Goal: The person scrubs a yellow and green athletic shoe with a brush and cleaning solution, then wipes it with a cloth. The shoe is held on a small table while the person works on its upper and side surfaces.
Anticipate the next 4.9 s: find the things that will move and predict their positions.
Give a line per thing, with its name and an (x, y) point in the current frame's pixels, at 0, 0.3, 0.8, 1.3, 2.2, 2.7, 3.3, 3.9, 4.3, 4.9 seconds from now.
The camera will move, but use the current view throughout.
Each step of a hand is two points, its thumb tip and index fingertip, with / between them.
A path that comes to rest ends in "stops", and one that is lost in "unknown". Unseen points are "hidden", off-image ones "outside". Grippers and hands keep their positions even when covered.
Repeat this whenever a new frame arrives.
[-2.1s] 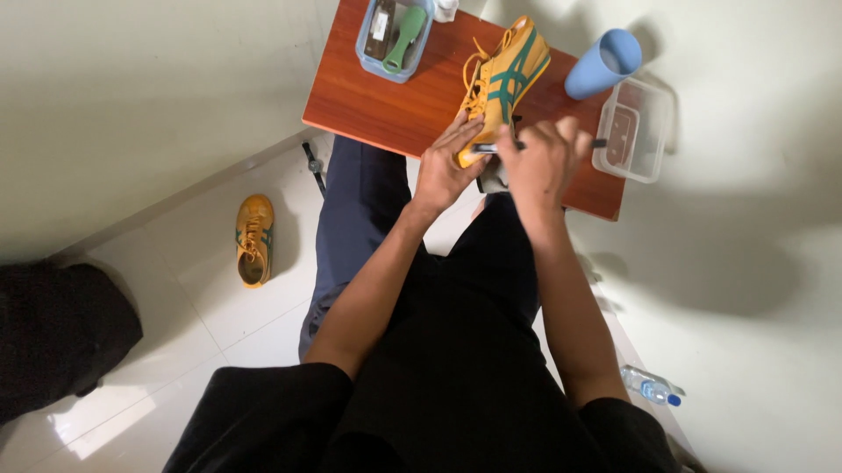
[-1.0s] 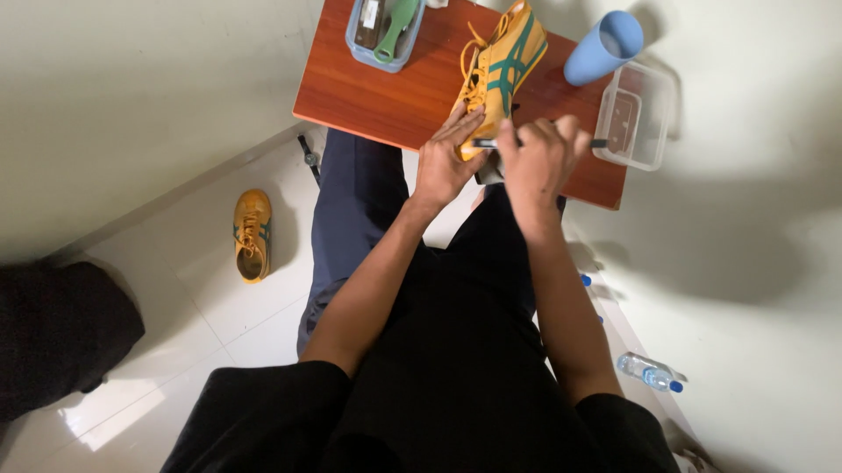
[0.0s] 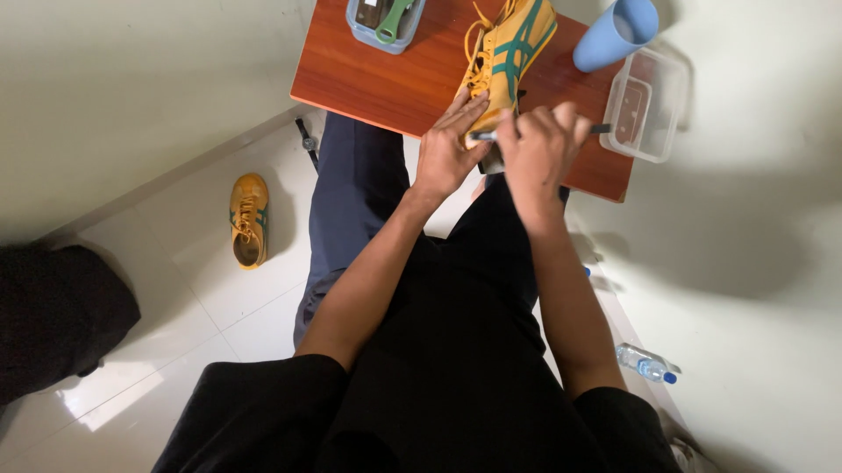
black toothbrush: (541, 133) (541, 133) (538, 141) (557, 133) (564, 127) (546, 134) (563, 135) (536, 140) (534, 149) (568, 128)
right hand: (505, 109)/(520, 138) (510, 109)/(522, 140) (505, 117)/(516, 147) (529, 107)/(535, 134) (542, 101)/(547, 134) (515, 108)/(522, 138) (533, 108)/(537, 135) (502, 117)/(511, 143) (502, 124)/(512, 154) (554, 103)/(551, 129)

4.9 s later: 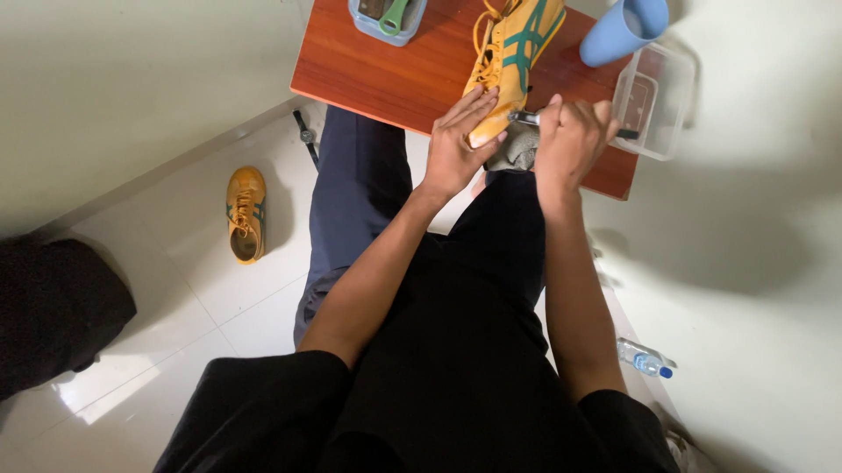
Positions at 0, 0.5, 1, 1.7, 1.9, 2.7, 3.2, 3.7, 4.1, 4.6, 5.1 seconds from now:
black toothbrush: (574, 126) (559, 118) (547, 129) (573, 131) (553, 138) (569, 143) (570, 144) (543, 139) (551, 133) (567, 127) (563, 126)
right hand: (560, 100)/(556, 126) (546, 90)/(547, 124) (519, 104)/(525, 140) (540, 104)/(540, 132) (517, 113)/(524, 141) (540, 110)/(539, 139) (543, 111)/(545, 144) (509, 111)/(516, 139) (523, 105)/(530, 142) (557, 98)/(547, 126) (555, 101)/(547, 127)

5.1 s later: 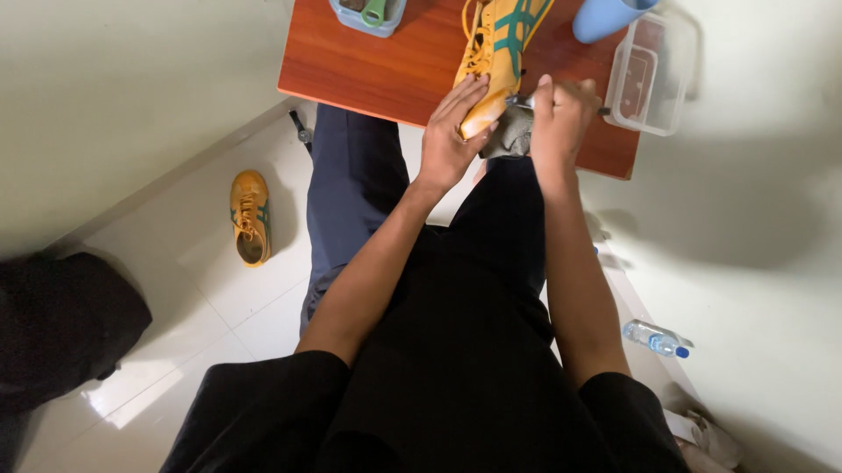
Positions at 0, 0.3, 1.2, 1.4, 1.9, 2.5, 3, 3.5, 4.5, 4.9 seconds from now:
yellow sneaker with green stripes: (497, 46) (503, 50) (508, 59) (507, 56) stops
black toothbrush: (558, 105) (560, 112) (570, 130) (548, 133) (572, 126) (606, 94) (640, 74) (608, 93) (621, 98) (598, 109)
left hand: (499, 121)/(490, 86) (480, 137)/(487, 100) (498, 144)/(505, 103) (498, 147)/(503, 99) (502, 131)/(500, 92) (536, 118)/(533, 68) (545, 118)/(550, 74) (534, 129)/(549, 78) (537, 132)/(546, 89) (529, 140)/(549, 96)
right hand: (547, 80)/(541, 108) (533, 86)/(540, 122) (532, 101)/(538, 126) (509, 109)/(519, 136) (539, 95)/(545, 122) (574, 62)/(578, 112) (612, 45)/(620, 94) (557, 70)/(573, 110) (577, 71)/(592, 117) (548, 85)/(567, 128)

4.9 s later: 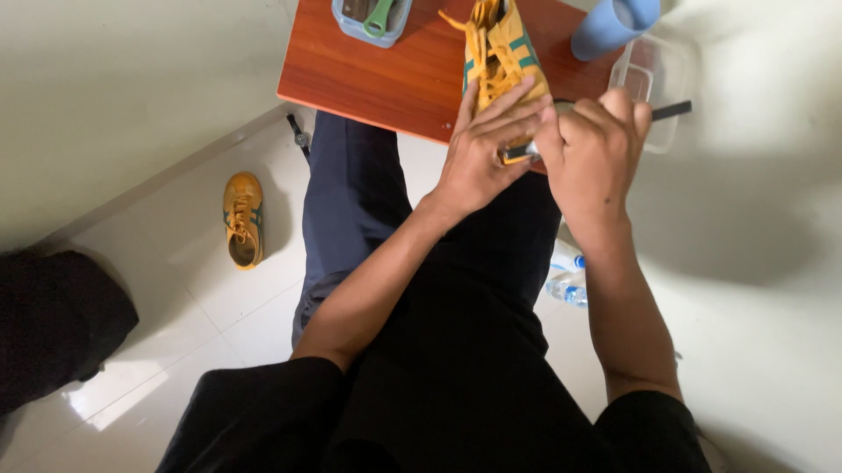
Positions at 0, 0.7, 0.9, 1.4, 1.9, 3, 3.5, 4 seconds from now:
black toothbrush: (597, 130) (590, 126) (608, 112) (606, 120) (629, 103) (602, 112) (580, 123) (616, 101)
left hand: (528, 157)/(550, 116) (532, 143)/(528, 99) (531, 140)/(529, 98) (538, 145)/(538, 100) (532, 146)/(537, 106) (523, 132)/(517, 94) (522, 137)/(518, 94) (525, 138)/(524, 101)
right hand: (549, 105)/(567, 148) (553, 103)/(570, 148) (590, 82)/(590, 125) (553, 100)/(570, 138) (588, 75)/(602, 120) (585, 80)/(577, 121) (542, 102)/(558, 145) (584, 69)/(587, 118)

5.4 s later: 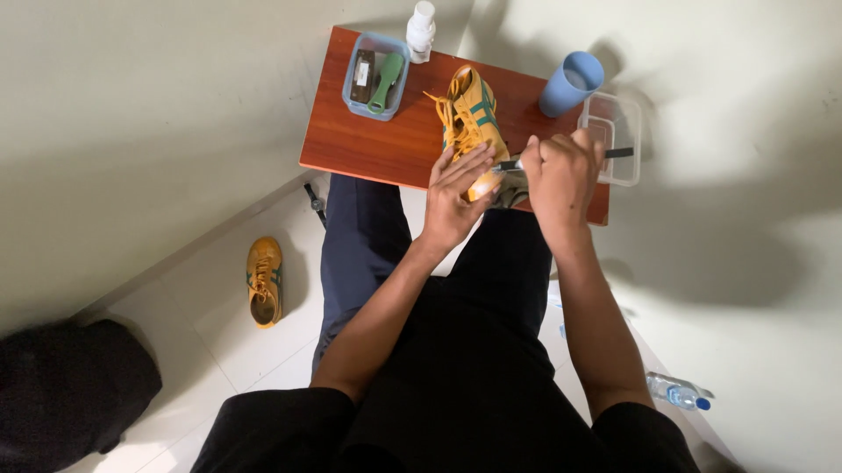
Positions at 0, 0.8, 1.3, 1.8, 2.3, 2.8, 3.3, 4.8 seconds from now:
yellow sneaker with green stripes: (474, 130) (474, 131) (473, 132) (477, 130) (476, 131) (477, 129) (478, 132) (499, 85)
black toothbrush: (562, 159) (562, 163) (545, 175) (536, 180) (565, 172) (556, 163) (552, 160) (578, 117)
left hand: (502, 186)/(496, 160) (502, 193)/(498, 168) (500, 195)/(497, 168) (501, 200)/(501, 172) (504, 194)/(500, 164) (502, 192)/(498, 167) (506, 194)/(500, 168) (520, 127)/(519, 98)
right hand: (537, 138)/(542, 174) (529, 143)/(539, 174) (503, 159)/(516, 186) (494, 166)/(507, 190) (538, 151)/(546, 183) (540, 142)/(547, 175) (531, 141)/(540, 172) (583, 134)/(578, 115)

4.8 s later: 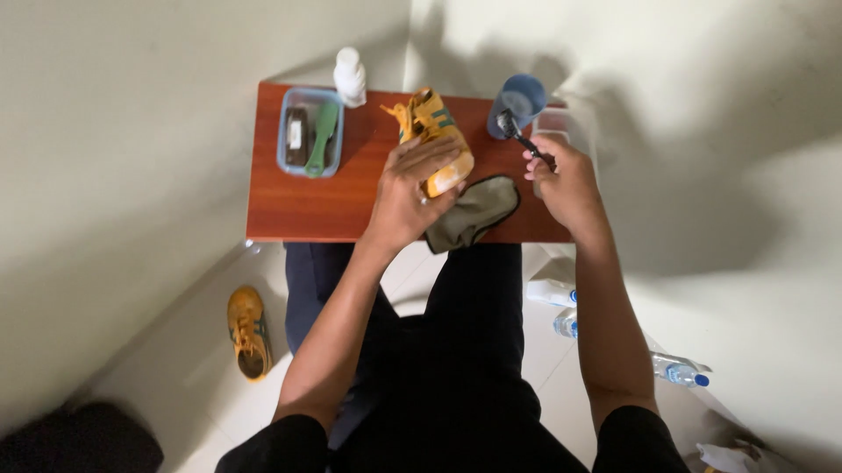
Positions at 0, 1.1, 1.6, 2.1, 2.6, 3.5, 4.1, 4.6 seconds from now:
yellow sneaker with green stripes: (437, 141) (458, 91) (449, 127) (440, 178) (436, 199) (437, 202) (437, 200) (440, 195)
black toothbrush: (531, 147) (573, 124) (556, 149) (508, 213) (493, 225) (522, 218) (521, 236) (538, 237)
left hand: (465, 182)/(460, 153) (478, 149)/(482, 113) (471, 175)/(464, 138) (461, 239)/(451, 207) (450, 250)/(437, 213) (462, 251)/(449, 229) (467, 249)/(459, 229) (470, 247)/(461, 222)
right hand: (539, 165)/(531, 144) (566, 130)/(563, 124) (546, 149)/(540, 143) (495, 192)/(505, 233) (471, 212)/(489, 239) (500, 199)/(521, 231) (485, 218)/(514, 249) (500, 215)/(520, 247)

